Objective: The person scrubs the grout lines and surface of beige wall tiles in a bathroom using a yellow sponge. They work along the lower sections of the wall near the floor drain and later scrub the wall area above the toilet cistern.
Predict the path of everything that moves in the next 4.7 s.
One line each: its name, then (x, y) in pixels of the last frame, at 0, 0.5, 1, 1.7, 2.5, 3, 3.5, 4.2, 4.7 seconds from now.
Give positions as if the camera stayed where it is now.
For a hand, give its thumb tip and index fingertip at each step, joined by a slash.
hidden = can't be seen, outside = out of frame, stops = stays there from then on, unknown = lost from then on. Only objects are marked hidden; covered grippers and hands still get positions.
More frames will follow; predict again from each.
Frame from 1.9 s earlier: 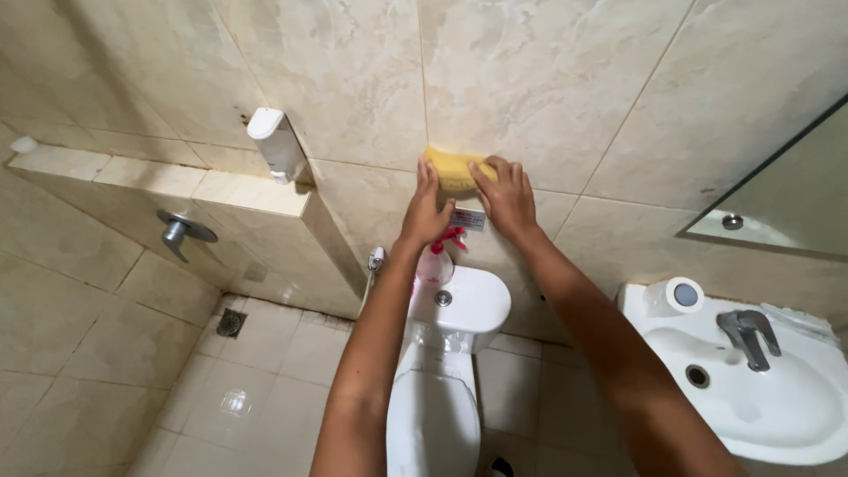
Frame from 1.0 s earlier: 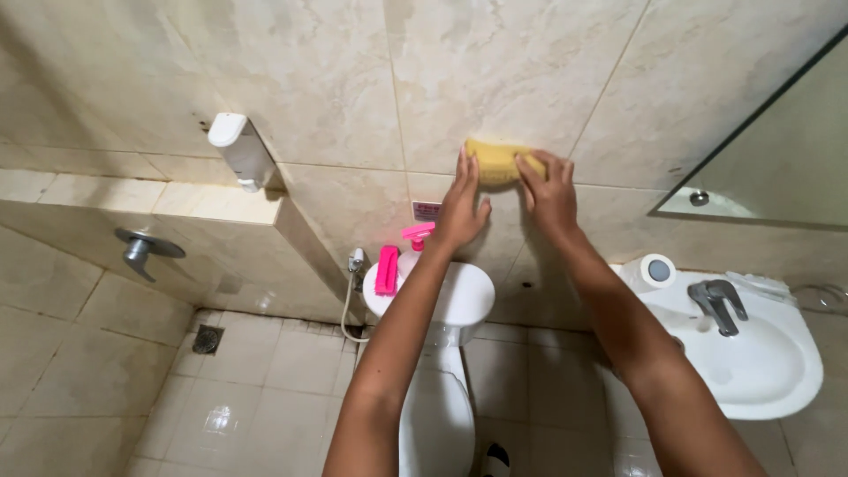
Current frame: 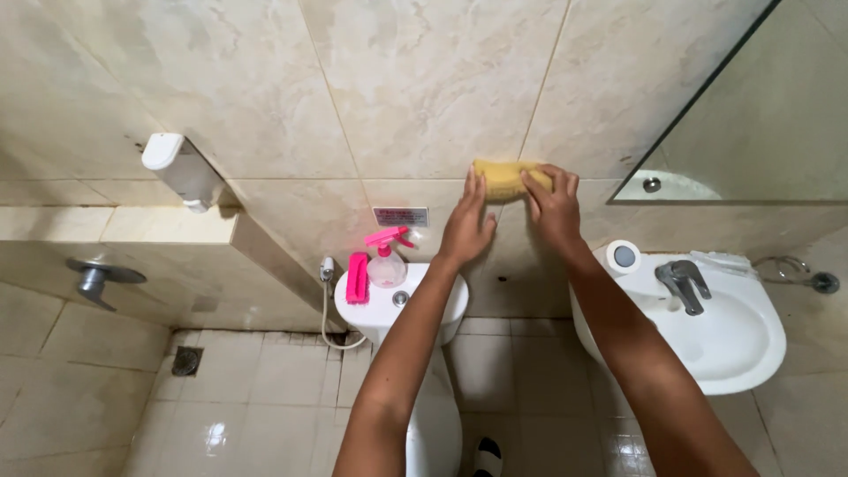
yellow sponge: (510, 180) (517, 141) (502, 201) (445, 228) (203, 334) (34, 419) outside outside outside
left hand: (492, 218)/(480, 171) (495, 187)/(477, 129) (489, 239)/(475, 194) (436, 265)/(412, 222) (204, 368)/(138, 345) (45, 457)/outside outside outside outside
right hand: (526, 193)/(522, 172) (537, 157)/(536, 128) (521, 214)/(514, 194) (462, 241)/(458, 218) (239, 337)/(213, 317) (85, 408)/(47, 384) outside outside outside

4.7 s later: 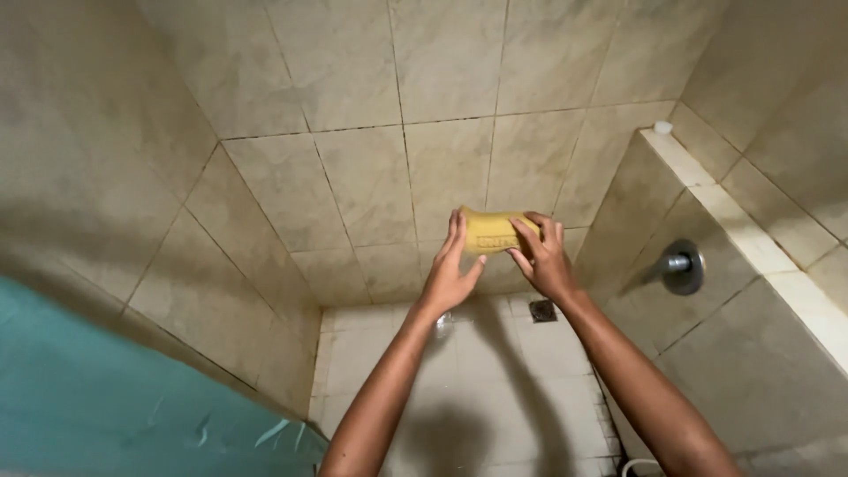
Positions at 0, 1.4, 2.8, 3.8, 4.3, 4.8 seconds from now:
yellow sponge: (497, 231) (452, 34) (456, 12) outside outside (397, 47)
left hand: (483, 258)/(460, 209) (442, 68)/(433, 20) (443, 42)/(438, 6) outside outside (390, 70)/(381, 37)
right hand: (510, 249)/(512, 217) (469, 55)/(468, 20) (471, 26)/(465, 5) outside outside (411, 62)/(407, 43)

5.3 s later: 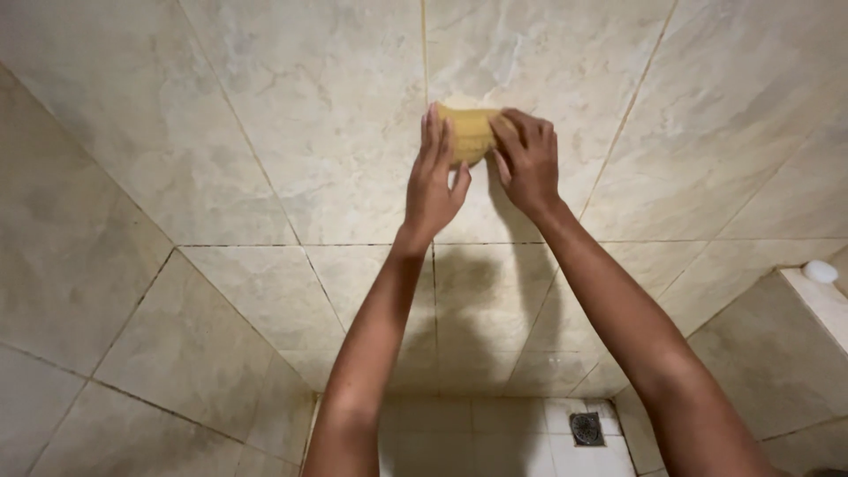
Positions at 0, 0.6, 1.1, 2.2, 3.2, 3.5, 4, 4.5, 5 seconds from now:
yellow sponge: (470, 134) (463, 214) (478, 165) (531, 185) (512, 231) (502, 191) (444, 172) (427, 210) (399, 90)
left hand: (463, 162)/(446, 114) (454, 239)/(447, 206) (471, 197)/(455, 155) (521, 214)/(509, 176) (500, 263)/(498, 225) (491, 226)/(481, 184) (438, 200)/(423, 161) (430, 245)/(408, 206) (404, 117)/(366, 71)
right hand: (493, 152)/(493, 118) (483, 226)/(476, 210) (499, 174)/(491, 150) (549, 193)/(544, 170) (526, 238)/(523, 227) (517, 195)/(516, 179) (459, 185)/(452, 163) (444, 217)/(438, 204) (416, 104)/(414, 75)

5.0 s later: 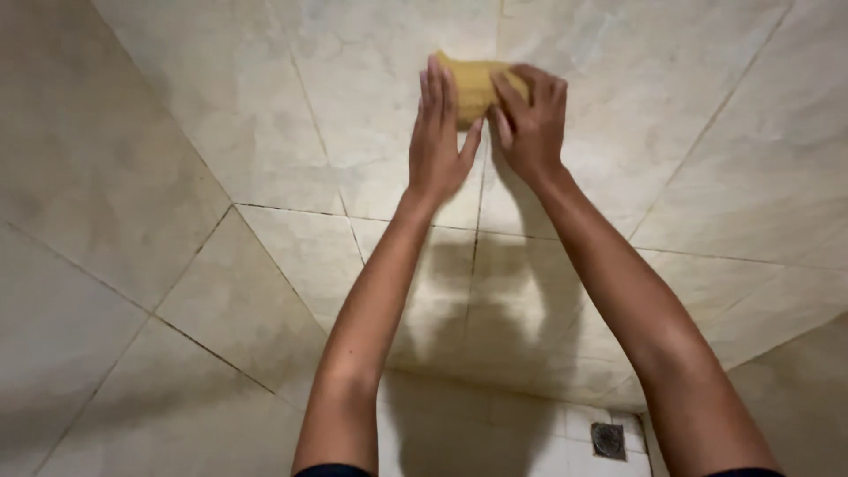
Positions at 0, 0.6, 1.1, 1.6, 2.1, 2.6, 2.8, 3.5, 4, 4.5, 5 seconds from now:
yellow sponge: (477, 90) (448, 177) (472, 190) (506, 171) (495, 204) (491, 170) (497, 121) (515, 39) (448, 59) (418, 115) (402, 66)
left hand: (478, 119)/(443, 67) (444, 202)/(423, 162) (470, 226)/(451, 176) (488, 208)/(483, 157) (474, 233)/(475, 194) (482, 207)/(470, 159) (484, 161)/(473, 104) (506, 86)/(501, 10) (447, 101)/(429, 39) (416, 146)/(399, 100) (394, 106)/(382, 53)
right hand: (494, 106)/(497, 74) (461, 200)/(454, 171) (493, 204)/(490, 181) (527, 190)/(520, 164) (511, 222)/(503, 200) (511, 183)/(510, 157) (518, 141)/(519, 108) (520, 76)/(534, 19) (464, 98)/(462, 45) (433, 139)/(426, 107) (421, 95)/(410, 59)

